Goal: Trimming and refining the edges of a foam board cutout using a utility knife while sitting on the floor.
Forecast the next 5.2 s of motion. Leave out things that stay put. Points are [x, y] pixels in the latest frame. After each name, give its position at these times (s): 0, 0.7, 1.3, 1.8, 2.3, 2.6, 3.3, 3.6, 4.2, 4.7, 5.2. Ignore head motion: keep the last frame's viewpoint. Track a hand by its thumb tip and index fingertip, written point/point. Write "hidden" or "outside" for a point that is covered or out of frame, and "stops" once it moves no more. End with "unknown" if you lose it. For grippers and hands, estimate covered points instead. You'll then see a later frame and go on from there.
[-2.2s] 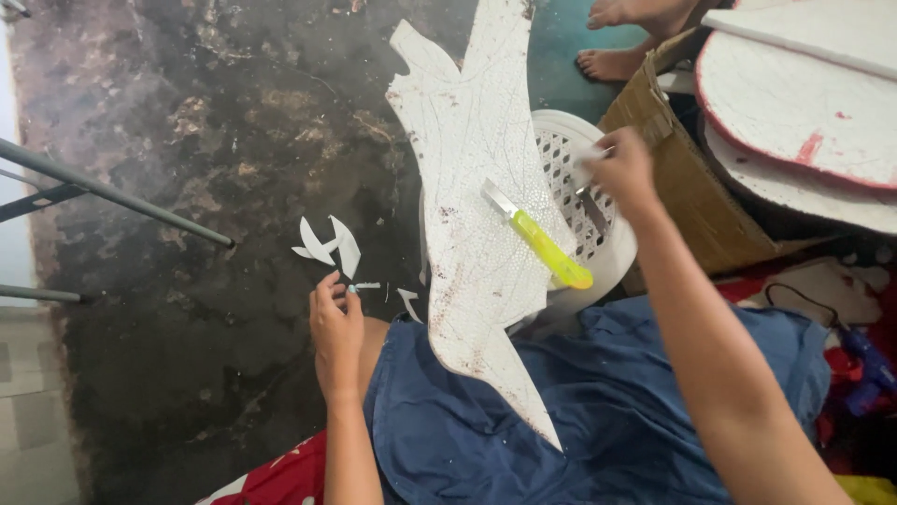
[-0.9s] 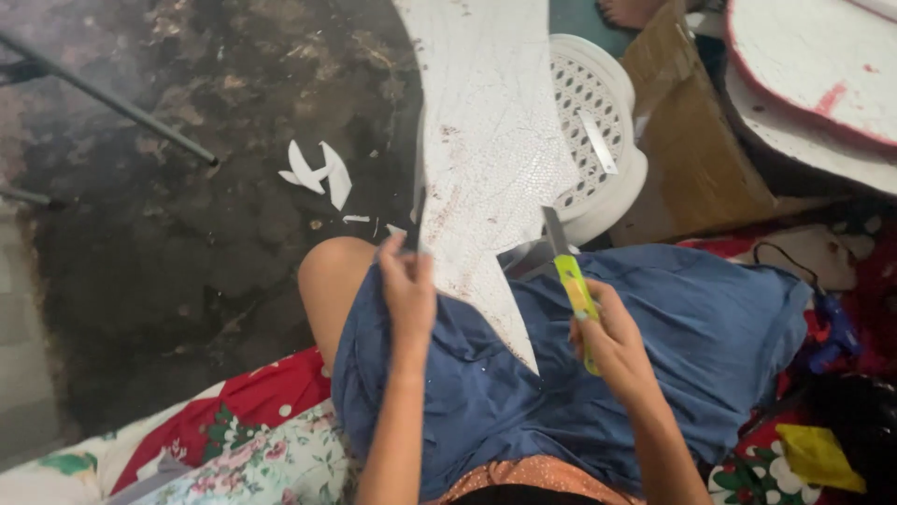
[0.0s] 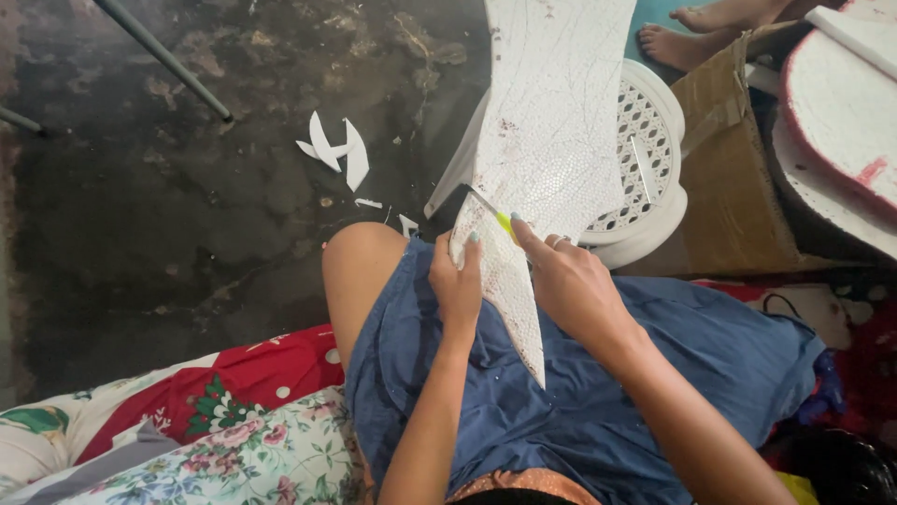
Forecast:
yellow utility knife: [506, 224] [509, 218] [513, 213] [512, 210] [520, 219] [516, 221] [520, 218] [527, 199] [528, 192] [528, 201] [524, 214]
large white foam board: [551, 112] [563, 103] [577, 105] [587, 101] [593, 114] [597, 105] [616, 101] [625, 87] [623, 62] [622, 60] [608, 60]
left hand: [474, 235]/[466, 231] [483, 234]/[471, 225] [482, 218]/[470, 210] [483, 210]/[469, 205] [483, 213]/[470, 202] [480, 213]/[466, 204] [485, 205]/[463, 193] [498, 185]/[476, 172] [490, 166]/[472, 151] [489, 165]/[467, 149] [483, 161]/[462, 149]
right hand: [541, 259]/[515, 224] [546, 256]/[517, 222] [549, 248]/[520, 215] [542, 239]/[517, 208] [551, 249]/[528, 214] [552, 255]/[525, 220] [554, 257]/[532, 218] [559, 233]/[540, 199] [557, 229]/[537, 191] [553, 239]/[534, 201] [554, 251]/[535, 211]

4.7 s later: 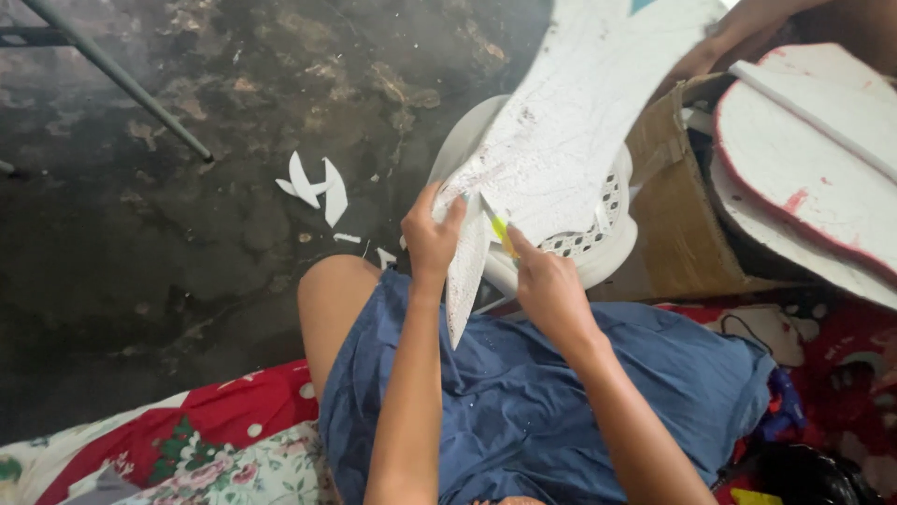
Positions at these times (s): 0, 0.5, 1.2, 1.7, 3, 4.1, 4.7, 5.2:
yellow utility knife: [502, 230] [500, 242] [501, 254] [494, 256] [576, 227] [595, 260] [576, 271] [571, 267]
large white foam board: [577, 107] [563, 108] [540, 122] [358, 211] stops
leaf-shaped foam piece: hidden hidden hidden [463, 247] [507, 223] [500, 221] [495, 215] [490, 216]
left hand: [464, 198]/[443, 183] [459, 195]/[439, 184] [454, 196]/[437, 187] [451, 200]/[433, 191] [493, 195]/[480, 163] [519, 249]/[540, 195] [532, 248]/[532, 197] [532, 249]/[527, 195]
right hand: [525, 265]/[506, 231] [526, 276]/[508, 240] [522, 286]/[506, 250] [513, 286]/[499, 252] [582, 264]/[581, 237] [604, 298]/[605, 263] [587, 311]/[587, 271] [580, 306]/[577, 266]

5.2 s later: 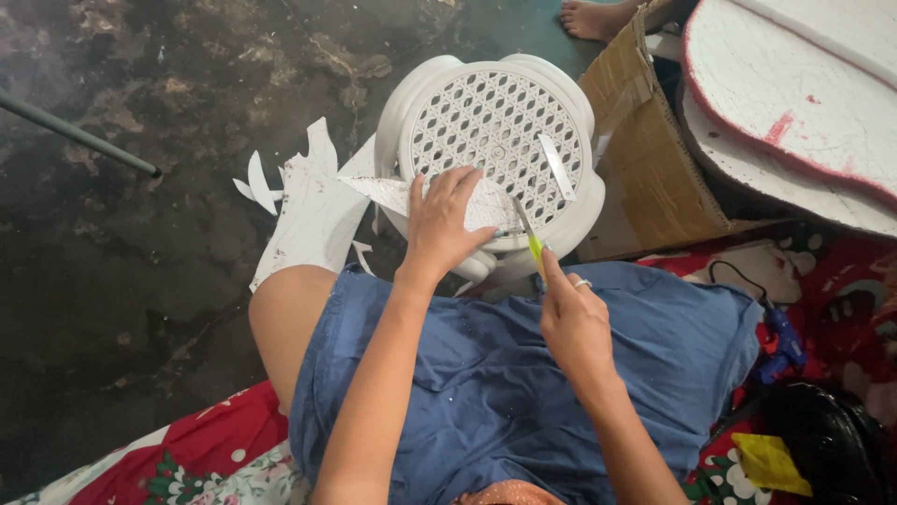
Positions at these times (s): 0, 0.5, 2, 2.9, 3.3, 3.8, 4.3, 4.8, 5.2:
yellow utility knife: [535, 247] [532, 247] [582, 226] [613, 210] [623, 215] [628, 220] [669, 223] [559, 211] [543, 196]
leaf-shaped foam piece: [443, 202] [440, 202] [464, 203] [526, 238] [538, 251] [534, 251] [500, 237] [497, 227] [489, 228]
left hand: [494, 231]/[479, 172] [494, 231]/[477, 173] [494, 238]/[488, 164] [562, 282]/[570, 191] [574, 293]/[572, 206] [559, 292]/[571, 211] [545, 263]/[505, 187] [494, 184]/[473, 156] [491, 181]/[476, 160]
right hand: [550, 288]/[542, 246] [548, 287]/[540, 247] [579, 272]/[596, 229] [602, 250]/[600, 252] [608, 252]/[604, 249] [604, 264]/[602, 262] [644, 250]/[665, 236] [572, 251]/[570, 206] [560, 236]/[551, 190]

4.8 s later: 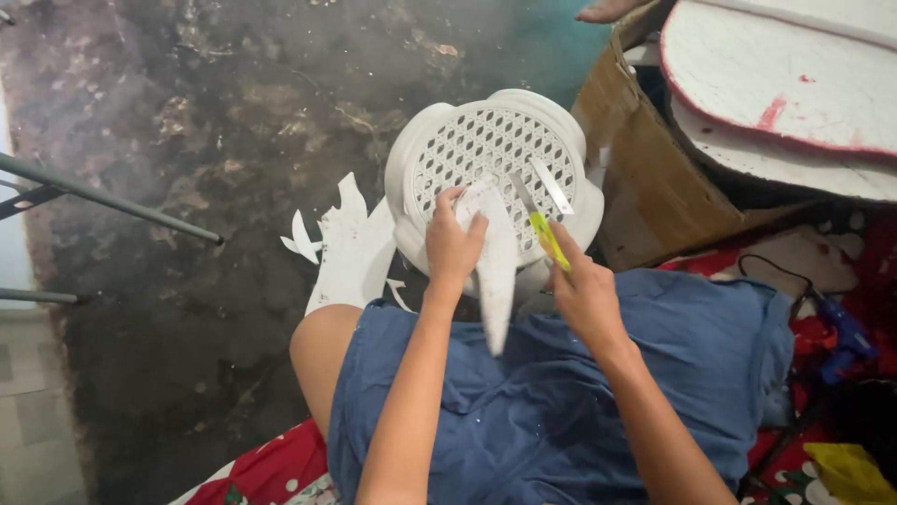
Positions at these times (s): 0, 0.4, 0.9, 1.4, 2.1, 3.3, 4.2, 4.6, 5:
yellow utility knife: [542, 231] [525, 219] [509, 214] [508, 215] [509, 227] [512, 248] [488, 232] [487, 233] [491, 248]
leaf-shaped foam piece: [491, 252] [484, 255] [480, 255] [478, 252] [476, 252] [479, 250] [455, 224] stops
left hand: [482, 213]/[460, 190] [478, 211]/[464, 193] [479, 210]/[459, 194] [472, 206]/[455, 190] [472, 209]/[453, 193] [472, 207]/[451, 191] [454, 198]/[426, 204] stops
right hand: [560, 268]/[553, 226] [547, 255]/[532, 213] [531, 248]/[517, 208] [532, 246]/[516, 208] [531, 261]/[513, 224] [539, 282]/[522, 249] [515, 268]/[494, 227] [512, 267]/[493, 228] [515, 280]/[495, 240]

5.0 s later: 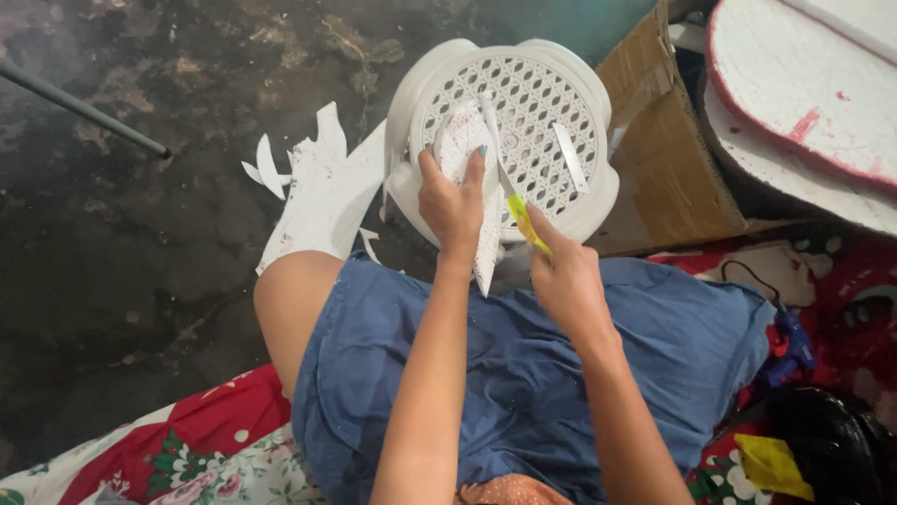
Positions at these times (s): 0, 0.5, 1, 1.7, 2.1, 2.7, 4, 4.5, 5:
yellow utility knife: [520, 213] [519, 225] [517, 234] [510, 209] [510, 222] [514, 249] [499, 266] [529, 244] [534, 265]
leaf-shaped foam piece: [474, 175] [474, 174] [473, 171] [455, 151] [458, 152] [448, 155] [438, 149] [455, 144] [446, 134]
left hand: [479, 151]/[440, 151] [480, 148]/[442, 150] [478, 146]/[442, 146] [471, 144]/[416, 141] [471, 146]/[418, 145] [467, 147]/[414, 149] [455, 144]/[406, 148] [495, 155]/[443, 144] [476, 163]/[452, 159]
right hand: [542, 253]/[525, 206] [540, 259]/[525, 221] [534, 271]/[521, 234] [530, 248]/[516, 205] [527, 260]/[512, 218] [530, 291]/[516, 251] [506, 317]/[504, 271] [537, 292]/[534, 251] [549, 313]/[543, 261]

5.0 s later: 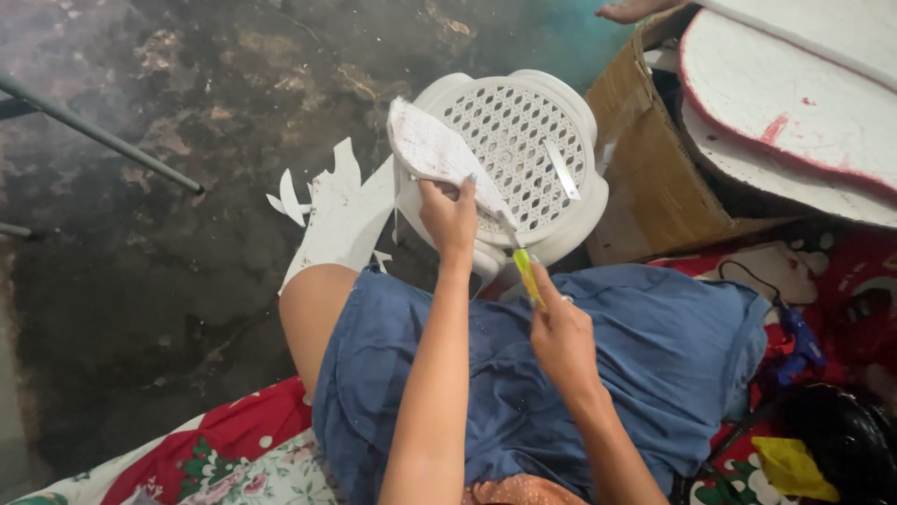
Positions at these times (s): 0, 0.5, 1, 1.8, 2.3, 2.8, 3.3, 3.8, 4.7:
yellow utility knife: [524, 265] [504, 232] [496, 237] [498, 229] [496, 232] [499, 245] [570, 210] [563, 225] [644, 216]
leaf-shaped foam piece: [440, 156] [437, 155] [436, 156] [433, 158] [432, 156] [435, 156] [483, 183] [487, 202] [540, 230]
thin curved foam strip: hidden hidden hidden hidden hidden hidden [514, 168] [532, 166] hidden
left hand: [468, 179]/[446, 178] [466, 181]/[440, 180] [465, 182]/[440, 181] [464, 181]/[442, 182] [459, 182]/[437, 180] [461, 184]/[440, 181] [525, 222]/[491, 202] [515, 228]/[496, 214] [494, 260]/[488, 242]
right hand: [541, 308]/[532, 260] [511, 273]/[508, 230] [506, 280]/[504, 237] [510, 272]/[503, 229] [512, 276]/[501, 235] [515, 292]/[507, 249] [552, 241]/[558, 230] [545, 268]/[544, 255] [623, 239]/[623, 233]

